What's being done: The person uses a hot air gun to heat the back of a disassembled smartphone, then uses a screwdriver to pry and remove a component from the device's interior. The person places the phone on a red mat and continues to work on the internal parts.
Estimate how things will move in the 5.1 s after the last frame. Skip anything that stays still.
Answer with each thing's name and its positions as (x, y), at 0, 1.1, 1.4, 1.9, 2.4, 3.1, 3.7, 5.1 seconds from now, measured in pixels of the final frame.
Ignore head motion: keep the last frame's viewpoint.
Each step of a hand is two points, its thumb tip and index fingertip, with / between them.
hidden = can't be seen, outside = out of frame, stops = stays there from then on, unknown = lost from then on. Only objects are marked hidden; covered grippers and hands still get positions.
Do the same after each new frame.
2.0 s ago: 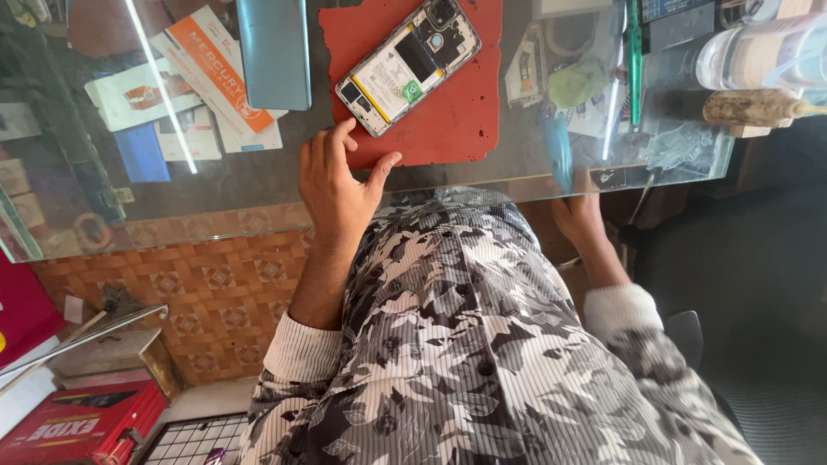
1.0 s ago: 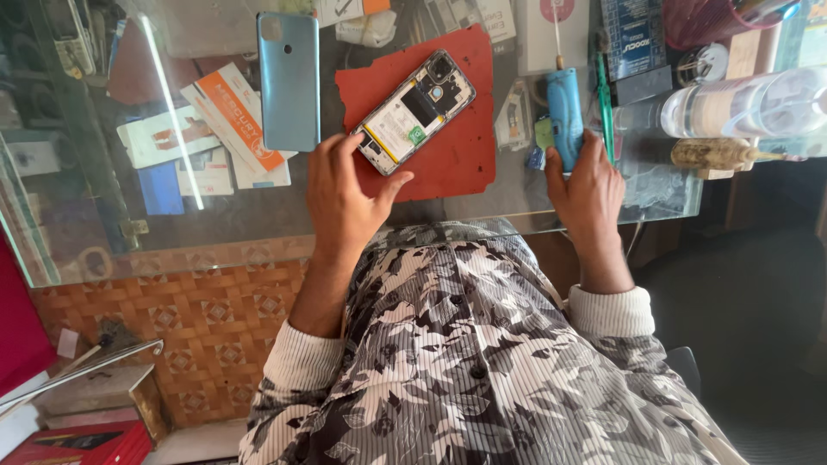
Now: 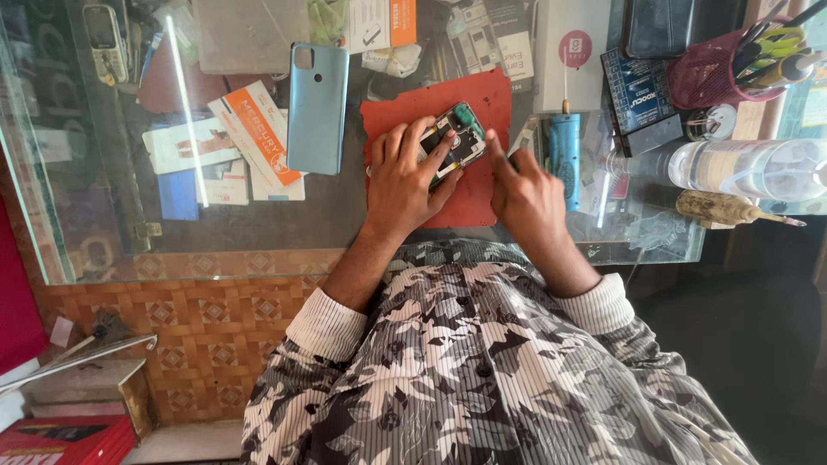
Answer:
green toothbrush: (488, 149) (491, 137) (497, 132) (513, 189) (487, 193) (455, 151) (483, 159) (548, 161)
left hand: (459, 170)/(450, 134) (459, 167)/(453, 129) (458, 169)/(451, 131) (459, 168)/(452, 130) (431, 166)/(438, 122) (446, 172)/(431, 140) (414, 177)/(416, 144) (405, 157)/(395, 129)
right hand: (503, 170)/(489, 132) (505, 162)/(498, 120) (505, 160)/(494, 121) (519, 210)/(511, 174) (494, 222)/(480, 189) (477, 166)/(465, 128) (497, 189)/(486, 153) (548, 191)/(540, 168)

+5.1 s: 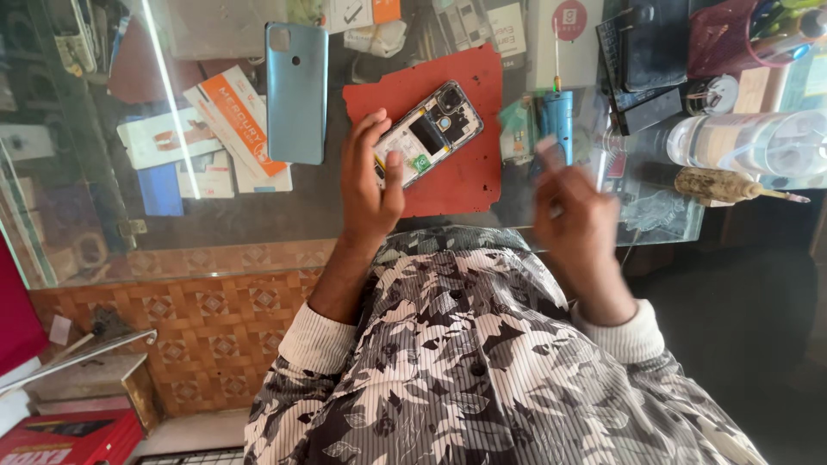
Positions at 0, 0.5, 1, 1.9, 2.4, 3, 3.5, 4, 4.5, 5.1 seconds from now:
smartphone with exposed internals: (421, 136) (428, 146) (429, 203) (422, 198) (423, 198) (422, 199) (421, 199) (421, 199) (421, 200) (412, 193)
blue electric tool with metal tip: (557, 133) (559, 135) (547, 206) (573, 200) (574, 201) (568, 203) (573, 200) (567, 201) (572, 199) (575, 198)
green toothbrush: (544, 149) (584, 110) stops
left hand: (395, 148)/(384, 119) (457, 155)/(429, 113) (440, 160)/(427, 130) (455, 172)/(428, 158) (459, 176)/(429, 160) (458, 175)/(425, 160) (455, 175)/(423, 161) (456, 176)/(427, 163) (451, 176)/(427, 160) (432, 151)/(414, 141)
right hand: (544, 179)/(537, 156) (540, 140)/(577, 104) (540, 217)/(546, 168) (567, 202)/(577, 155) (565, 206)/(578, 157) (563, 204)/(575, 157) (565, 202)/(578, 156) (563, 201)/(577, 156) (565, 201)/(578, 155) (591, 226)/(561, 153)

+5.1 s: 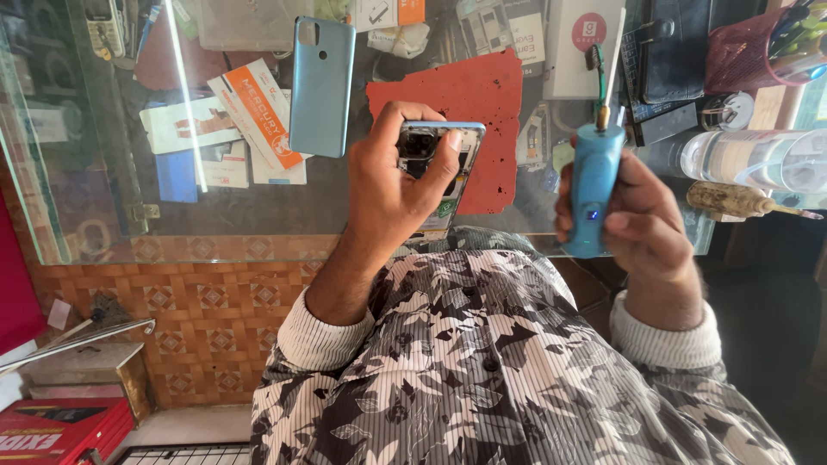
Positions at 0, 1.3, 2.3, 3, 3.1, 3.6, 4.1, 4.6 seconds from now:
blue electric tool with metal tip: (594, 187) (533, 179) (563, 182) (565, 185) (562, 186) stops
left hand: (455, 136)/(437, 126) (422, 111)/(423, 93) (454, 140)/(447, 131) (465, 151)/(461, 135) (467, 156)/(468, 135) (465, 154)/(465, 138) (462, 146)/(459, 137) (468, 156)/(469, 135)
right hand: (608, 217)/(581, 145) (543, 216)/(517, 143) (551, 193)/(566, 153) (555, 192)/(572, 153) (552, 194)/(569, 155) (550, 193)/(567, 155) (552, 191)/(569, 154) (544, 190)/(563, 155)

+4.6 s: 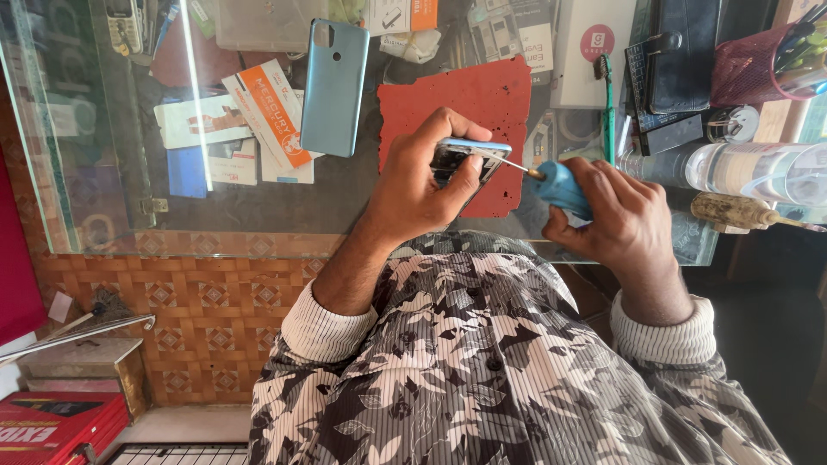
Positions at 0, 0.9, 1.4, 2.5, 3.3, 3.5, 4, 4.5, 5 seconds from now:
smartphone with exposed internals: (452, 182) (461, 187) (454, 188) (457, 173) (455, 185) (452, 187) (451, 191) (441, 163) (451, 154)
blue electric tool with metal tip: (565, 189) (551, 189) (565, 183) (564, 193) (564, 195) (566, 192) (566, 192) (547, 197) (493, 223)
left hand: (478, 158)/(480, 137) (489, 166)/(492, 147) (482, 148)/(483, 132) (467, 144)/(470, 107) (463, 129)/(470, 106) (460, 131)/(471, 112) (466, 133)/(478, 113) (345, 95)/(427, 93) (295, 167)/(412, 108)
right hand: (551, 194)/(571, 161) (542, 194)/(558, 160) (552, 191)/(570, 157) (555, 202)/(572, 167) (555, 205)/(570, 168) (558, 202)/(573, 164) (556, 200)/(571, 163) (543, 202)/(553, 170) (491, 242)/(495, 175)

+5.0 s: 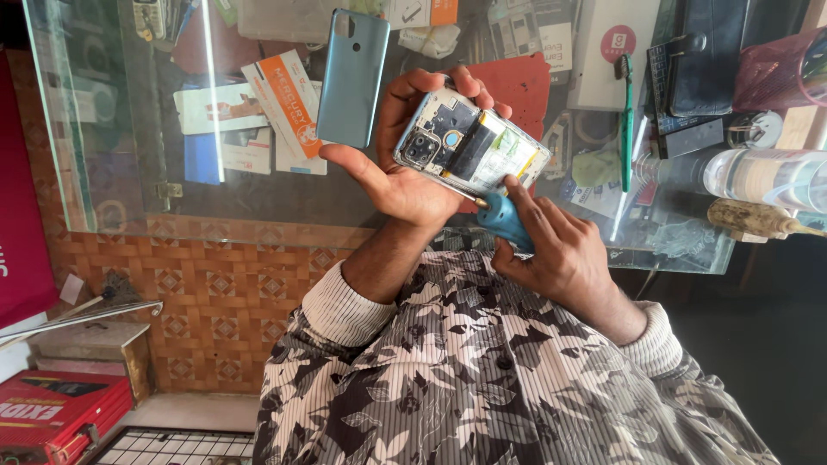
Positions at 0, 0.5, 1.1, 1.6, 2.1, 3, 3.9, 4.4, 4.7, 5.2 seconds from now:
smartphone with exposed internals: (473, 149) (477, 139) (479, 138) (475, 132) (451, 112) (510, 154) (499, 119) (481, 133) (473, 139) (472, 143)
blue electric tool with metal tip: (509, 221) (508, 221) (510, 221) (510, 222) (575, 197) (598, 132) (620, 222) (607, 225) (601, 227) (595, 230)
left hand: (315, 156)/(437, 101) (310, 158)/(428, 93) (313, 154)/(425, 92) (311, 152)/(411, 92) (350, 101)/(366, 53) (535, 179)/(522, 125) (531, 159)/(498, 84) (525, 165)/(476, 101) (524, 169)/(470, 103) (523, 172)/(468, 104)
right hand: (505, 241)/(513, 173) (503, 238)/(523, 173) (504, 239)/(525, 173) (506, 238)/(527, 173) (568, 209)/(568, 158) (596, 146)/(588, 109) (607, 236)/(632, 180) (594, 237)/(619, 182) (587, 239)/(614, 186) (579, 242)/(608, 191)

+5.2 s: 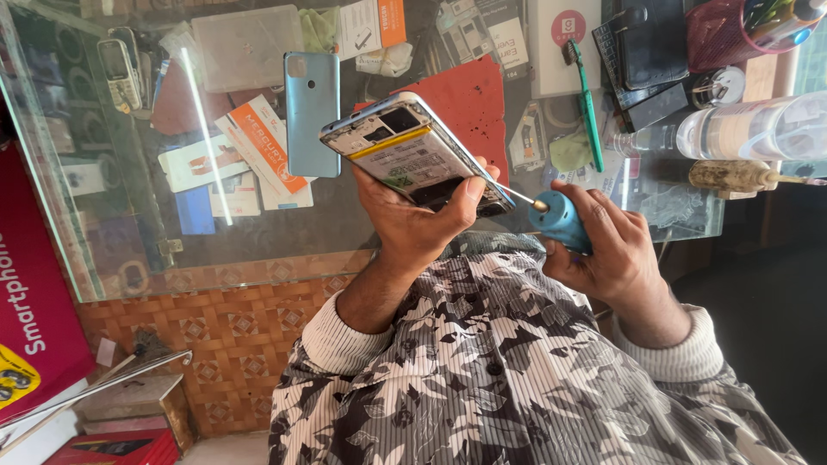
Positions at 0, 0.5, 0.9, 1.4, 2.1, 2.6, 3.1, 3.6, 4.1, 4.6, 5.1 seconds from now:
smartphone with exposed internals: (419, 160) (422, 163) (424, 159) (433, 188) (429, 202) (447, 196) (428, 204) (421, 205) (421, 208) (426, 202) (439, 198)
blue electric tool with metal tip: (561, 221) (564, 207) (564, 218) (549, 195) (554, 199) (540, 192) (537, 189) (544, 184) (539, 188) (528, 188) (527, 187)
left hand: (473, 179)/(407, 125) (466, 185)/(408, 129) (462, 172)/(441, 135) (431, 169)/(430, 137) (448, 168)/(439, 155) (449, 164)/(452, 136) (451, 174)/(450, 160) (460, 175)/(453, 162) (465, 185)/(459, 164) (469, 185)/(460, 166) (469, 185)/(454, 151)
right hand: (549, 235)/(566, 181) (557, 225)/(566, 168) (551, 231)/(565, 174) (541, 212)/(551, 151) (547, 208)/(558, 157) (537, 202)/(544, 150) (530, 197)/(532, 149) (538, 195)/(543, 142) (534, 194)/(534, 147) (524, 196)/(526, 147) (524, 196)/(524, 145)

